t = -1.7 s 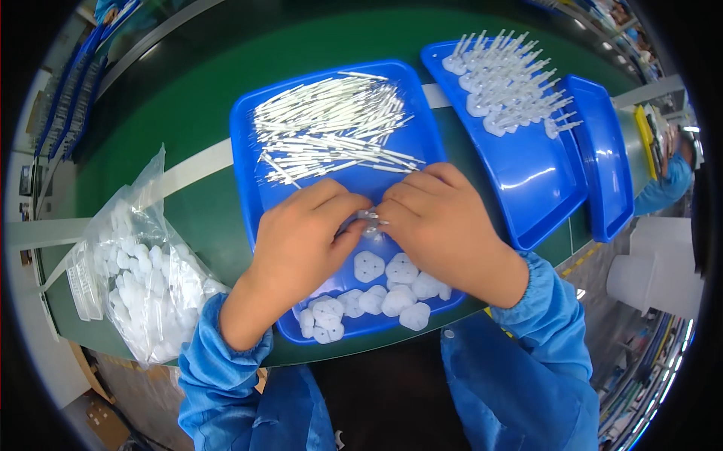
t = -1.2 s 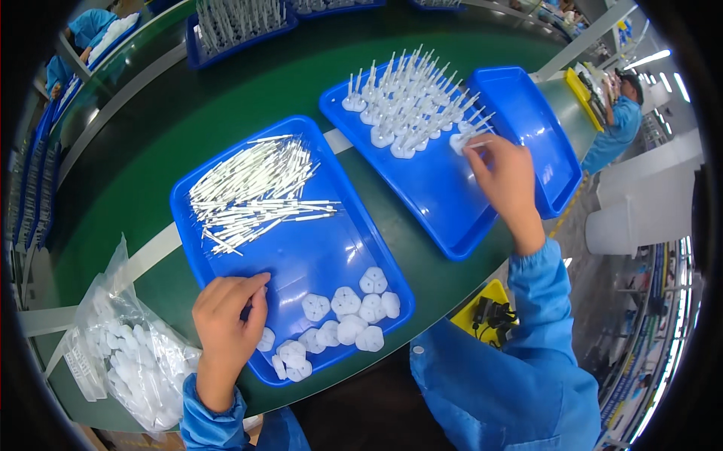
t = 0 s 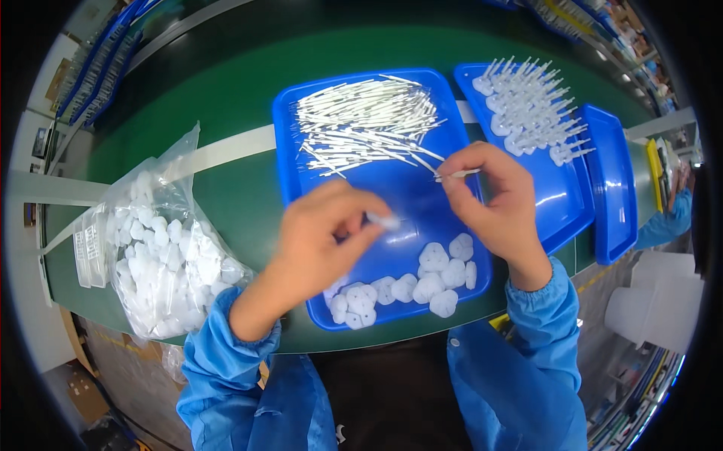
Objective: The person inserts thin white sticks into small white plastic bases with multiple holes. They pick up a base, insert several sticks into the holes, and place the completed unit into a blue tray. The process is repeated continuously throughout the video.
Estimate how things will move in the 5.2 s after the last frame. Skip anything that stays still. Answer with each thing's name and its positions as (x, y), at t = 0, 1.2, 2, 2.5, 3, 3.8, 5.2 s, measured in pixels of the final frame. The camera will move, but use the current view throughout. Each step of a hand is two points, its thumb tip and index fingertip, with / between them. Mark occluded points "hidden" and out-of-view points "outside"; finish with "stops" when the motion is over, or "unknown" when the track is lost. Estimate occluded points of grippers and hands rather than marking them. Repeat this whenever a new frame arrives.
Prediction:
white plastic base with holes: (381, 221) (345, 155) (355, 156) (360, 161) (363, 171) (364, 172) (373, 169)
thin white stick: (459, 174) (399, 177) (386, 169) (385, 172) (381, 170) (387, 182) hidden
left hand: (371, 237)/(381, 211) (347, 170)/(354, 136) (352, 176)/(360, 140) (355, 180)/(363, 144) (357, 190)/(366, 152) (374, 198)/(364, 153) (382, 192)/(384, 143)
right hand: (442, 184)/(441, 169) (386, 181)/(385, 166) (387, 182)/(394, 171) (389, 183)/(393, 175) (386, 179)/(389, 169) (399, 186)/(392, 160) (422, 188)/(398, 157)

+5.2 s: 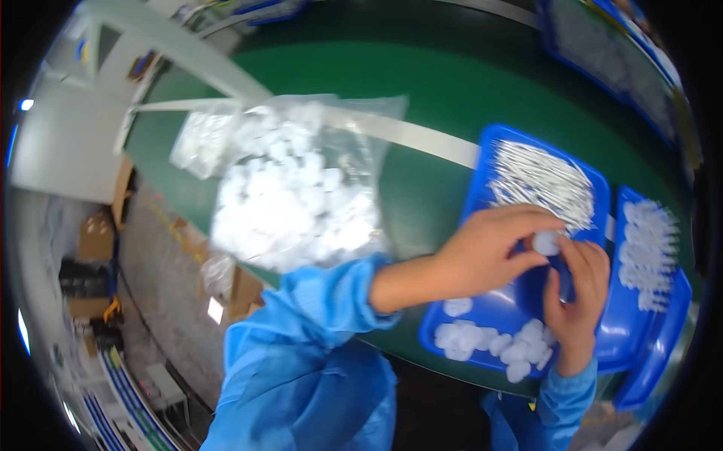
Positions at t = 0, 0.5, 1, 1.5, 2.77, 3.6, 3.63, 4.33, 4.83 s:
white plastic base with holes: (547, 242) (524, 236) (524, 227) (523, 228) (535, 236) (539, 240) stops
thin white stick: hidden (515, 278) (520, 264) (520, 272) (533, 276) (539, 273) (538, 270) hidden hidden
thin white stick: hidden hidden (568, 257) (548, 252) (542, 246) (553, 256) (553, 255) hidden hidden
left hand: (534, 260)/(559, 224) (528, 240)/(540, 228) (519, 235)/(539, 212) (526, 239)/(540, 214) (519, 245)/(546, 224) (526, 262)/(540, 225) (526, 261)/(540, 223) (525, 261)/(548, 220) (520, 259)/(549, 222)
right hand: (557, 272)/(560, 240) (569, 256)/(572, 245) (565, 257)/(569, 250) (538, 255)/(549, 243) (533, 255)/(538, 251) (546, 254)/(555, 238) (548, 257)/(557, 238) (558, 272)/(556, 242) (555, 283)/(550, 249)

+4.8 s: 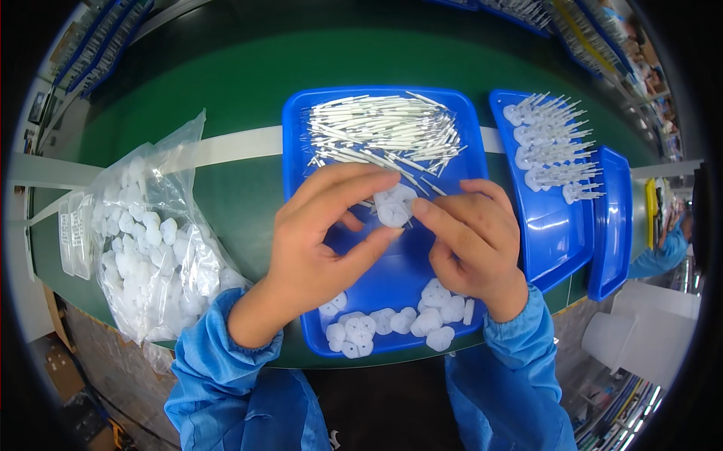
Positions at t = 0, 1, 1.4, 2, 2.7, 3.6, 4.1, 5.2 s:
white plastic base with holes: (394, 205) (400, 209) (399, 209) (403, 214) (371, 183) (378, 185) (383, 197) (389, 199)
thin white stick: hidden hidden hidden hidden (409, 221) (393, 230) (403, 235) hidden
thin white stick: hidden hidden hidden hidden (421, 201) (422, 209) (400, 192) hidden
left hand: (380, 228)/(392, 176) (385, 232)/(400, 185) (388, 233)/(403, 181) (385, 233)/(405, 180) (358, 210)/(384, 153) (365, 204)/(384, 166) (362, 214)/(387, 174) (386, 225)/(394, 168)
right hand: (440, 233)/(409, 205) (443, 235)/(413, 211) (440, 234)/(412, 215) (449, 226)/(426, 195) (416, 204)/(415, 192) (405, 208)/(407, 196) (401, 205)/(408, 202) (432, 217)/(402, 185)

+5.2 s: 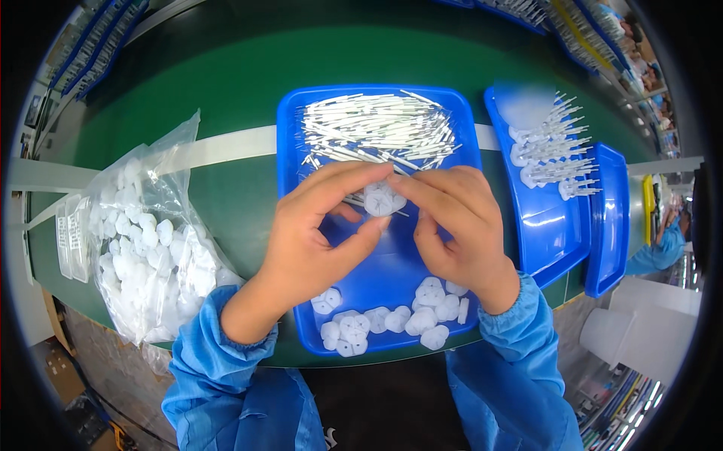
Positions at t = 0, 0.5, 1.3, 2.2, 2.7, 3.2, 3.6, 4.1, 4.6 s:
white plastic base with holes: (383, 197) (396, 207) (404, 240) (560, 192) (555, 192) stops
white plastic base with holes: hidden hidden hidden hidden hidden (373, 231) (360, 192) (363, 185) (371, 191)
thin white stick: hidden hidden hidden hidden hidden (437, 223) (402, 211) (414, 216) (390, 198)
left hand: (381, 223)/(388, 167) (376, 227)/(402, 180) (379, 246)/(401, 224) (348, 249)/(361, 241) (386, 266)/(402, 253) (360, 225)/(388, 214) (354, 208)/(366, 165) (356, 207)/(364, 164) (361, 213)/(376, 173)
right hand: (427, 215)/(396, 184) (430, 225)/(421, 198) (420, 251)/(420, 242) (549, 212)/(550, 206) (444, 194)/(443, 186) (432, 232)/(441, 224) (392, 216)/(394, 200) (398, 216)/(403, 199) (388, 210)/(393, 205)

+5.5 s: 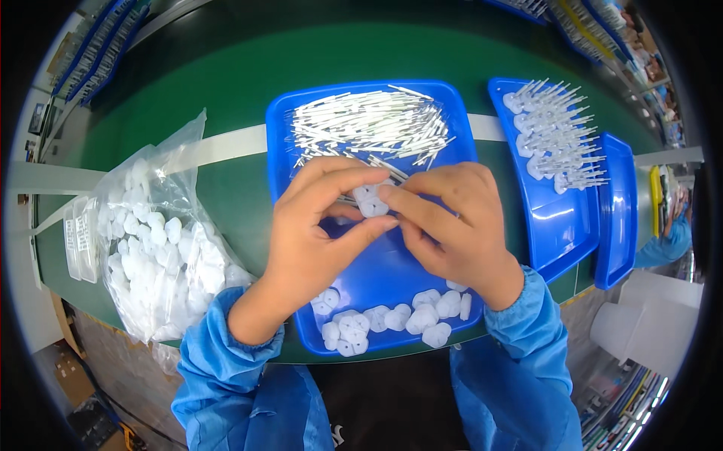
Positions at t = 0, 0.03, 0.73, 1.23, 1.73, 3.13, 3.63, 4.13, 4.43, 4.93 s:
white plastic base with holes: (372, 198) (371, 198) (356, 176) (370, 189) (358, 173) (381, 188) (381, 196) (387, 198) (360, 171) (363, 163)
thin white stick: hidden hidden (366, 229) (389, 236) (385, 219) (411, 229) (394, 228) (375, 227) (364, 226) (367, 209)
thin white stick: hidden hidden hidden (407, 196) (420, 202) (399, 186) (394, 195) (389, 204) (385, 210) (394, 200)
left hand: (382, 220)/(381, 168) (383, 220)/(383, 169) (342, 176)/(355, 150) (365, 198)/(371, 151) (356, 189)/(362, 148) (384, 212)/(381, 165) (383, 224)/(385, 166) (379, 219)/(395, 167) (352, 178)/(365, 150) (358, 199)/(367, 132)
right hand: (414, 213)/(393, 188) (414, 215)/(390, 190) (405, 232)/(388, 218) (404, 202)/(399, 185) (413, 206)/(404, 181) (398, 201)/(406, 193) (428, 211)/(399, 186) (430, 222)/(401, 203) (419, 204)/(413, 190) (413, 193)/(420, 182)

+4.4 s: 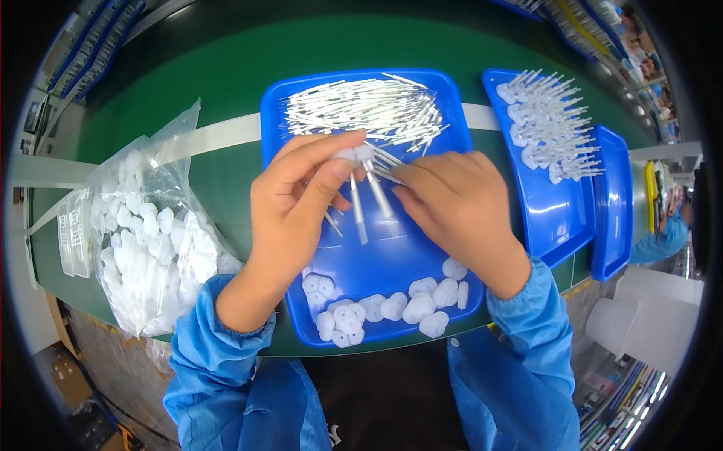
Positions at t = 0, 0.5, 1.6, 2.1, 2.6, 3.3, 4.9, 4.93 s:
white plastic base with holes: (354, 156) (357, 149) (370, 172) (371, 180) (375, 177) (379, 183) hidden hidden
thin white stick: (358, 211) (361, 195) (382, 216) (390, 216) (397, 218) hidden hidden hidden
thin white stick: (380, 195) (388, 186) (387, 211) (396, 212) hidden hidden hidden hidden
thin white stick: hidden (408, 162) (393, 181) (388, 176) hidden hidden hidden hidden
left hand: (346, 162)/(359, 134) (352, 186)/(361, 117) (352, 196)/(373, 156) (357, 199)/(375, 158) (378, 205)/(374, 156) (380, 208)/(386, 149) (367, 214)/(405, 173) (368, 215)/(407, 177)
right hand: (414, 191)/(408, 177) (407, 179)/(414, 168) (391, 192)/(398, 186) (391, 187)/(400, 187) (405, 186)/(402, 167) (415, 205)/(394, 168) (418, 204)/(416, 180) (417, 204)/(416, 181)

